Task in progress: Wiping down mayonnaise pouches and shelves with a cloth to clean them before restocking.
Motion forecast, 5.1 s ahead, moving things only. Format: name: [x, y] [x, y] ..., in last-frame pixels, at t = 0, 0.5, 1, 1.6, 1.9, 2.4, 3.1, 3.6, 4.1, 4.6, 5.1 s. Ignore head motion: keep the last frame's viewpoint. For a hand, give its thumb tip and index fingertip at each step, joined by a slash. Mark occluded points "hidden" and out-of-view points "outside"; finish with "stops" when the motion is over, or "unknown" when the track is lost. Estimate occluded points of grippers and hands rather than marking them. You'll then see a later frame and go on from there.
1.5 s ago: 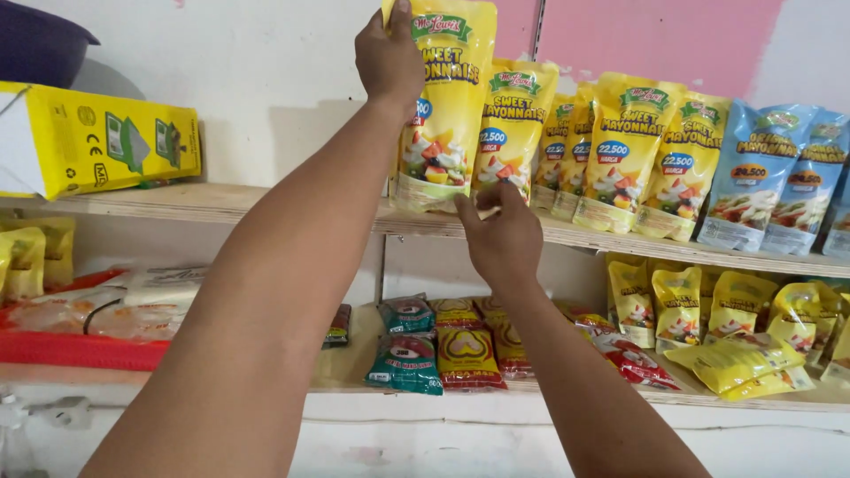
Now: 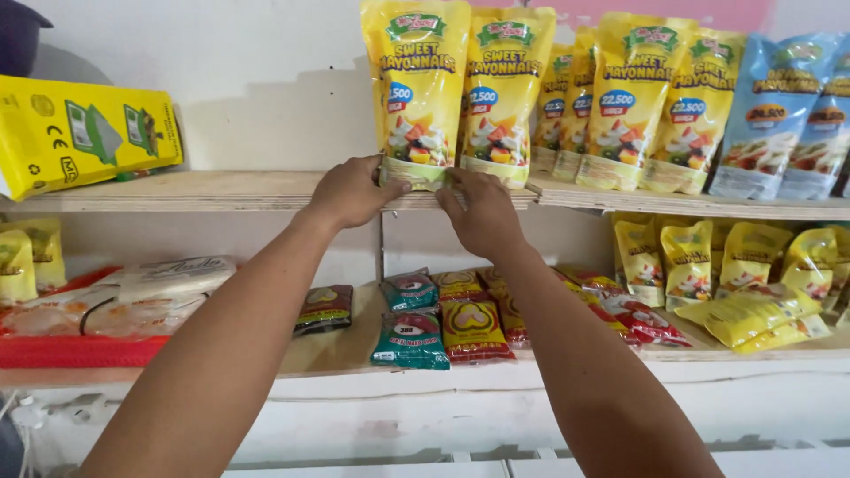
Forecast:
yellow sweet mayonnaise pouch: [417, 93] [417, 99] [415, 101] [413, 111] [413, 111] [413, 111] [413, 111] hidden hidden hidden hidden
left hand: [409, 192]/[393, 177] [401, 194]/[382, 169] [397, 200]/[376, 173] [399, 202]/[382, 177] [400, 201]/[377, 174] [388, 243]/[371, 179] outside/[388, 454] outside outside outside outside
right hand: [441, 193]/[453, 170] [440, 204]/[449, 181] [438, 207]/[448, 182] [436, 211]/[446, 187] [437, 211]/[447, 186] [435, 247]/[452, 183] outside/[456, 428] outside outside stops

